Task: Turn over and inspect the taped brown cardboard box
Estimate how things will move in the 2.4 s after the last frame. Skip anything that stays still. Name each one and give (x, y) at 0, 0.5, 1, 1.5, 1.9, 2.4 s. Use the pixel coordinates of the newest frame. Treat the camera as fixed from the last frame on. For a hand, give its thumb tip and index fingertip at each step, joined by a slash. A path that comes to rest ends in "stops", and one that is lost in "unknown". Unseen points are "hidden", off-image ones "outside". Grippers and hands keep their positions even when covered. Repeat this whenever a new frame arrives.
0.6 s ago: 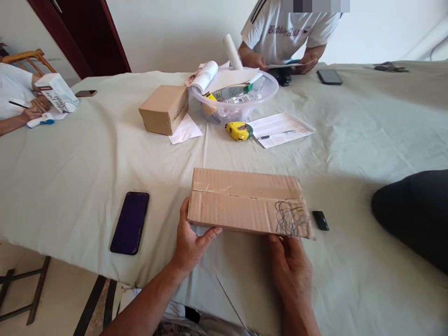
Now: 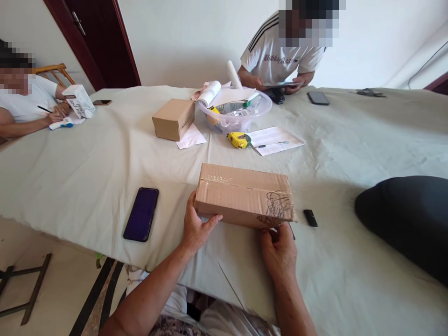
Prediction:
taped brown cardboard box with scribbles: (245, 196) (250, 200) (254, 203) (249, 203) (245, 204) (246, 209)
left hand: (220, 216)/(198, 193) (209, 215)/(197, 197) (226, 226)/(201, 195) (220, 220)/(200, 196) (218, 222)/(199, 197) (210, 215)/(202, 199)
right hand: (263, 231)/(267, 228) (279, 235)/(288, 224) (287, 235)/(291, 228) (287, 235)/(290, 228) (268, 237)/(285, 226) (279, 235)/(285, 227)

